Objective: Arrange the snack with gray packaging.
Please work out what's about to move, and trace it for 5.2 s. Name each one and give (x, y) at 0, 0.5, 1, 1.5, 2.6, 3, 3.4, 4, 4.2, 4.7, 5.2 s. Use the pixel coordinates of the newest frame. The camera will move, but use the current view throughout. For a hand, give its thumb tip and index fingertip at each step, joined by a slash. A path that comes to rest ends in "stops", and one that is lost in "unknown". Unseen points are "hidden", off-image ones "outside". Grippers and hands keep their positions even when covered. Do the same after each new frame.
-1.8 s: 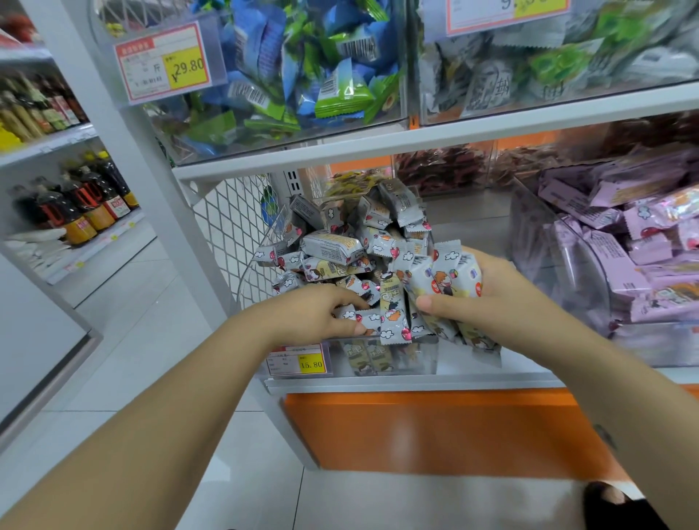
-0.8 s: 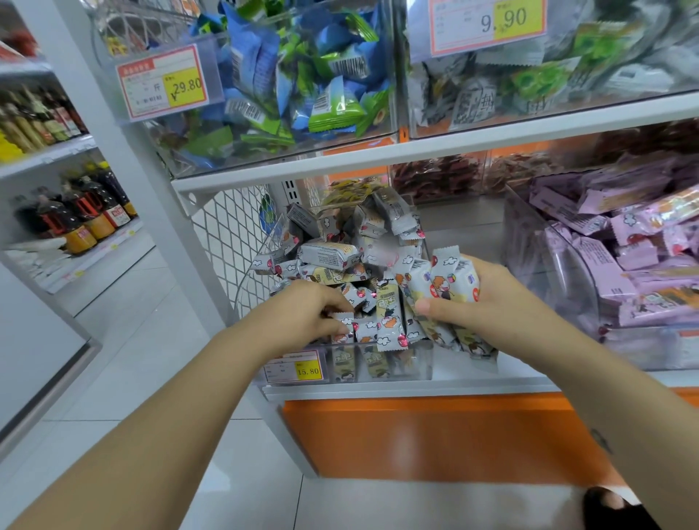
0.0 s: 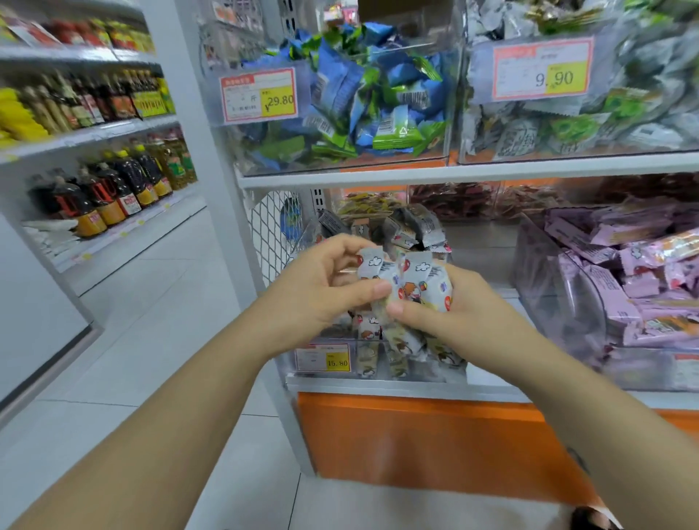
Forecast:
bunch of gray snack packets: (424, 303) (344, 276) (333, 297) (340, 333) (366, 339) (361, 340) (372, 343) (376, 355) stops
gray cartoon snack packet: (378, 284) (308, 295) (313, 315) (317, 332) (338, 332) (338, 334) (345, 330) hidden hidden hidden hidden
gray cartoon snack packet: hidden hidden hidden hidden hidden hidden hidden hidden (410, 323) (404, 315) (398, 310)
left hand: (389, 285)/(389, 255) (324, 288)/(310, 263) (322, 317)/(318, 298) (318, 320)/(322, 314) (325, 315)/(327, 298) (338, 323)/(345, 309) (345, 322)/(359, 307) (376, 324)/(371, 328) (374, 324)/(374, 325) (375, 327)/(383, 324) (372, 323)/(381, 319)
right hand: (383, 304)/(379, 275) (334, 231)/(331, 248) (337, 259)/(326, 256) (331, 324)/(326, 317) (366, 342)/(349, 313) (365, 339)/(355, 329) (369, 326)/(353, 323) (379, 317)/(362, 313) (416, 314)/(383, 304) (405, 312)/(393, 294) (382, 280)/(400, 278)

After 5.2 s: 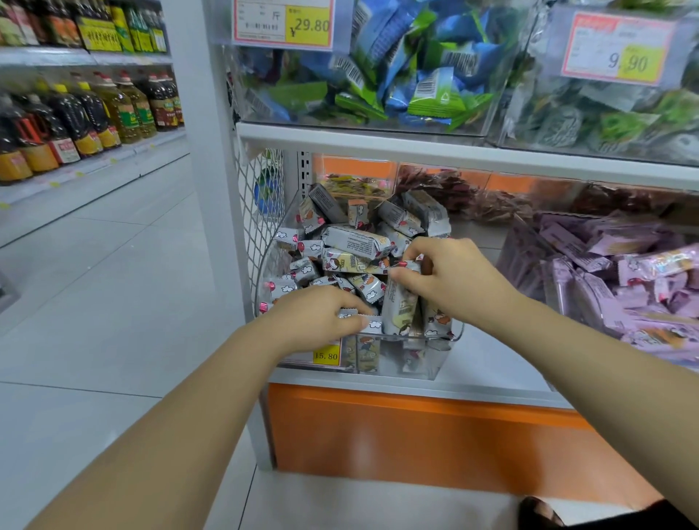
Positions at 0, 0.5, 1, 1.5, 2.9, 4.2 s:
gray cartoon snack packet: (401, 301) (390, 344) (394, 349) (394, 349) (394, 349) hidden
gray cartoon snack packet: hidden hidden (417, 310) (427, 313) (457, 311) (457, 311)
left hand: (368, 313)/(375, 309) (372, 314)/(375, 308) (389, 308)/(394, 293) (426, 311)/(426, 306) (358, 220)/(355, 200) (453, 297)/(451, 277)
right hand: (387, 267)/(405, 266) (392, 317)/(421, 331) (442, 356)/(422, 319) (445, 329)/(437, 338) (480, 283)/(480, 281) (475, 290)/(473, 290)

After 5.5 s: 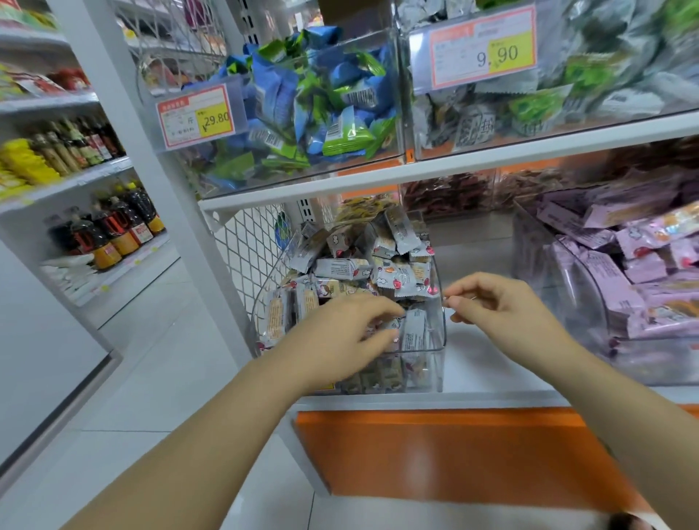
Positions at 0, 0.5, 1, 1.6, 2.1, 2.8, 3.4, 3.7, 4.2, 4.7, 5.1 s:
gray cartoon snack packet: (414, 331) (426, 326) (422, 296) (501, 300) (494, 321) (488, 322) (478, 318) (467, 316) (477, 295) (422, 307) (419, 308)
gray cartoon snack packet: (422, 354) (422, 354) (422, 354) (422, 354) (420, 359) (421, 334) (410, 288) (429, 288) (445, 284) (395, 311) (393, 315)
left hand: (397, 327)/(404, 308) (423, 336)/(413, 356) (422, 282)/(430, 272) (421, 322)/(428, 312) (424, 338)/(427, 326) (430, 331)/(437, 315) (397, 305)/(401, 295) (415, 315)/(421, 270) (400, 310)/(417, 282) (387, 340)/(387, 327) (379, 333)/(367, 332)
right hand: (447, 299)/(442, 299) (454, 299)/(452, 298) (426, 331)/(421, 286) (480, 294)/(494, 282) (473, 314)/(480, 301) (467, 313)/(474, 299) (461, 295)/(459, 290) (464, 286)/(452, 288) (461, 269)/(461, 275) (394, 318)/(400, 274) (392, 312)/(403, 285)

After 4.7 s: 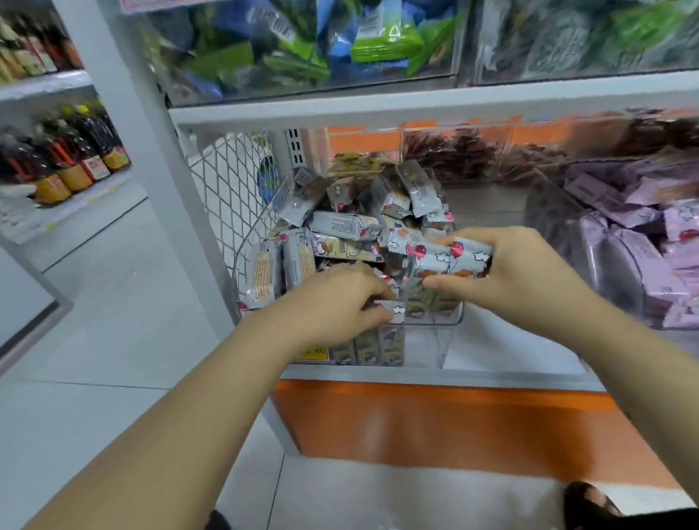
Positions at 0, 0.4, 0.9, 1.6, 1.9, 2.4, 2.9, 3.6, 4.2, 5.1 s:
gray cartoon snack packet: (459, 275) (453, 275) (447, 310) (442, 320) (441, 331) (437, 344) (439, 341) stops
gray cartoon snack packet: (425, 278) (418, 282) (415, 311) (420, 339) (419, 343) (413, 345) (413, 344) (412, 338) stops
gray cartoon snack packet: (418, 188) (418, 188) (418, 188) (418, 188) (418, 188) (418, 188) (418, 188) (421, 199) (444, 194) (495, 232)
left hand: (395, 311)/(393, 295) (385, 301)/(372, 300) (432, 313)/(435, 270) (454, 317)/(411, 303) (462, 314)/(421, 325) (459, 316)/(424, 330) (456, 301)/(423, 323) (427, 207)/(435, 174) (446, 205)/(459, 175) (429, 217)/(416, 188)
right hand: (422, 286)/(421, 235) (415, 279)/(421, 248) (412, 323)/(409, 283) (481, 304)/(480, 283) (463, 325)/(461, 309) (457, 323)/(451, 298) (462, 320)/(455, 295) (463, 305)/(460, 285) (496, 271)/(494, 226) (523, 237)/(532, 219)

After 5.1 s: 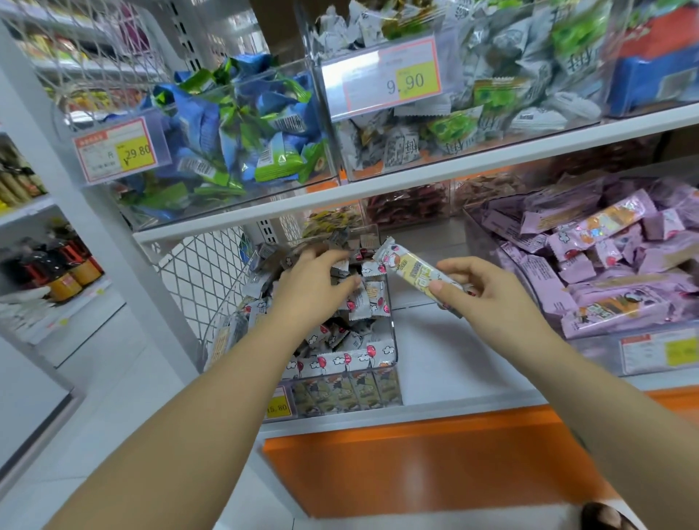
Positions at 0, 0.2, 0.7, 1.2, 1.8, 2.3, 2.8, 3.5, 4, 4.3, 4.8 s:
gray cartoon snack packet: (421, 274) (420, 274) (424, 286) (417, 317) (411, 283) (370, 312) (381, 330) stops
gray cartoon snack packet: (341, 268) (333, 263) (300, 258) (346, 296) (331, 282) (342, 318) (355, 325) (366, 302) (382, 315) stops
left hand: (360, 273)/(350, 249) (341, 267)/(342, 245) (281, 260)/(288, 247) (318, 265)/(333, 262) (346, 283)/(342, 260) (352, 320)/(347, 288) (366, 331)/(349, 338) (378, 302)/(375, 283) (383, 315)/(377, 303) (383, 319)/(373, 318) (389, 326)/(373, 310)
right hand: (427, 281)/(431, 265) (427, 282)/(431, 265) (424, 277)/(439, 246) (407, 302)/(406, 274) (414, 286)/(421, 251) (356, 315)/(358, 287) (366, 334)/(382, 337) (374, 331)/(375, 339) (410, 301)/(405, 305) (418, 297)/(412, 297) (413, 300)/(408, 300)

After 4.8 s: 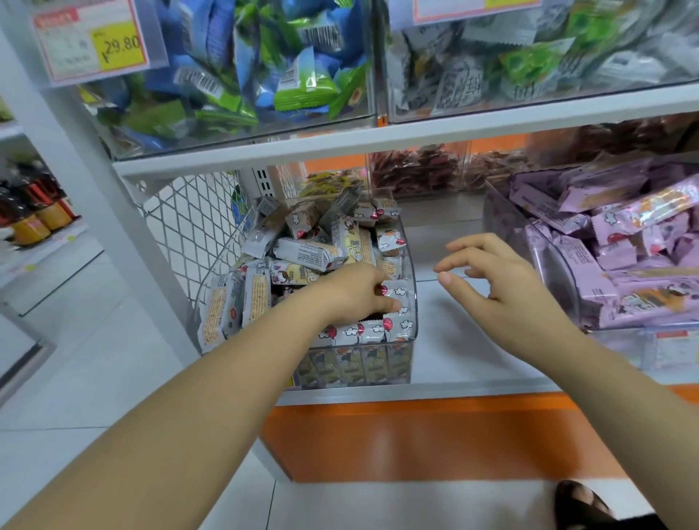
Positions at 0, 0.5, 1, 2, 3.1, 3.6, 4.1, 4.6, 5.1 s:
gray snack packet with barcode: (308, 255) (308, 255) (308, 255) (308, 255) (322, 246) (327, 245) (333, 232) (330, 235) (307, 241)
dark gray snack packet: (341, 205) (341, 205) (341, 205) (360, 198) (337, 206) (329, 208) (330, 206) (323, 208) (296, 215)
left hand: (403, 301)/(384, 282) (337, 265)/(353, 244) (269, 313)/(277, 294) (262, 328)/(264, 287) (261, 329)/(263, 286) (261, 328)/(262, 286) (262, 329)/(265, 285) (260, 332)/(263, 286) (241, 350)/(238, 277)
right hand: (440, 275)/(433, 275) (416, 291)/(410, 286) (350, 288)/(336, 260) (365, 199)/(370, 187) (337, 229)/(330, 207) (334, 267)/(325, 216) (350, 240)/(332, 203) (339, 255)/(330, 202) (251, 331)/(230, 290)

